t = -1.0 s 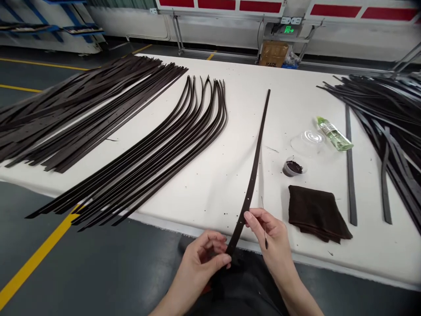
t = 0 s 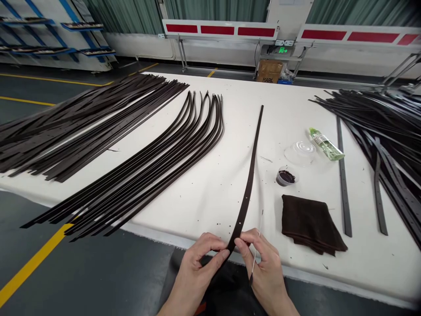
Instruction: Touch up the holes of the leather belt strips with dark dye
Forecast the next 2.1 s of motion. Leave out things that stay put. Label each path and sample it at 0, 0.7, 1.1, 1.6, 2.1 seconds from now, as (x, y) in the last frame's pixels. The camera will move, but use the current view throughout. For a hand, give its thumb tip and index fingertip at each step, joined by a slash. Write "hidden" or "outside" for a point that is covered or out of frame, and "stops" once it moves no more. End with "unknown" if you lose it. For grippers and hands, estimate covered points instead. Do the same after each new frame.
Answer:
thin metal dye applicator: (255, 258) (274, 264) (273, 257) (317, 235) (315, 244)
left hand: (227, 251)/(231, 255) (238, 238)/(239, 245) (239, 240)/(242, 244) (239, 235)/(238, 247) (238, 232)/(236, 242)
right hand: (240, 243)/(238, 247) (258, 268)/(246, 252) (257, 267)/(245, 251) (297, 233)/(298, 218) (293, 230)/(295, 226)

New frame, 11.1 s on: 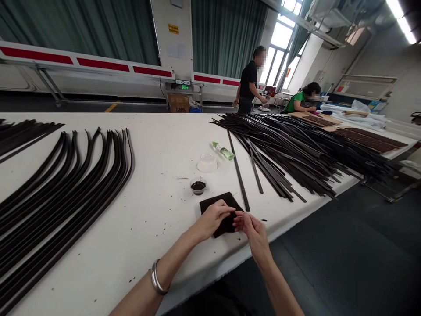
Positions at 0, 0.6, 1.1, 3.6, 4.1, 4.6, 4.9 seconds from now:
dark leather belt strip with holes: (237, 170) (237, 170) (238, 173) (150, 190) (140, 203) (150, 198) (159, 207)
thin metal dye applicator: (250, 219) (253, 188) (258, 196) hidden (155, 99) (185, 128) (217, 174)
left hand: (230, 212)/(238, 213) (227, 219)/(233, 216) (231, 199)/(235, 198) outside (27, 292)/(46, 244) (145, 205)/(145, 202) (154, 204)/(157, 206)
right hand: (245, 212)/(235, 213) (250, 182)/(249, 187) (241, 189)/(242, 193) (167, 79)/(163, 77) (127, 90)/(129, 94) (171, 117)/(175, 131) (205, 167)/(202, 170)

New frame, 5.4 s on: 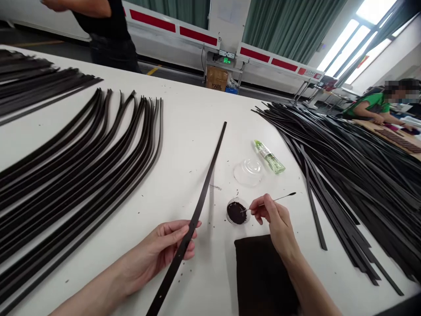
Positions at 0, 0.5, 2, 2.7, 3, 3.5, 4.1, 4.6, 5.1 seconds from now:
dark leather belt strip with holes: (196, 218) (190, 217) (197, 221) (194, 235) (193, 234) (193, 232) (194, 232) stops
thin metal dye applicator: (268, 202) (266, 202) (264, 203) (229, 245) (229, 243) (225, 244) stops
left hand: (190, 228)/(197, 224) (185, 228)/(193, 225) (188, 241)/(196, 232) (190, 251)/(198, 238) stops
right hand: (266, 197)/(251, 210) (262, 200)/(251, 211) (264, 199)/(253, 212) (223, 245)/(207, 252) (221, 245)/(205, 251) (219, 244)/(203, 249) (214, 245)/(198, 251) stops

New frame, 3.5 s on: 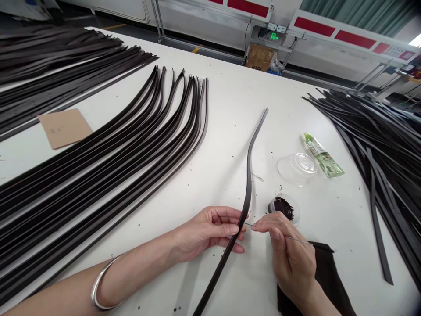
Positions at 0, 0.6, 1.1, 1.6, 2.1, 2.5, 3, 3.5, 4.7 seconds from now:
thin metal dye applicator: (284, 235) (284, 240) (284, 240) (284, 238) (284, 237) (279, 218) (331, 207) (312, 206) (315, 224)
right hand: (272, 233)/(261, 233) (268, 232)/(256, 234) (269, 234)/(256, 233) (268, 233)/(255, 232) (273, 234)/(258, 233) (261, 212)/(265, 210) (317, 197)/(305, 178) (303, 204)/(294, 214) (309, 221)/(285, 227)

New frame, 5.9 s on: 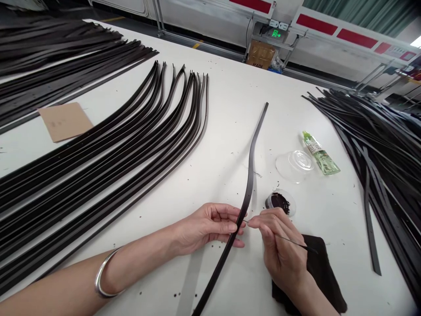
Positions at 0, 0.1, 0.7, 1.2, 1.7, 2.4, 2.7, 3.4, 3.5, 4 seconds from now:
dark leather belt strip with holes: (244, 209) (244, 209) (245, 209) (244, 209) (244, 210) (248, 211) (245, 205) (246, 201) stops
thin metal dye applicator: (280, 236) (280, 236) (280, 236) (280, 235) (281, 235) (291, 204) (328, 211) (301, 200) (301, 200) (322, 205)
left hand: (240, 229)/(247, 219) (240, 228)/(247, 218) (240, 228)/(246, 218) (241, 227)/(244, 217) (241, 226)/(245, 218) (240, 230)/(244, 224) (239, 225)/(241, 219) (239, 222)/(240, 216) stops
right hand: (264, 228)/(253, 229) (264, 229)/(252, 231) (265, 227)/(251, 228) (266, 228)/(250, 228) (271, 230)/(253, 228) (264, 196)/(272, 194) (310, 197)/(297, 179) (292, 199)/(286, 209) (292, 198)/(286, 209) (312, 200)/(298, 209)

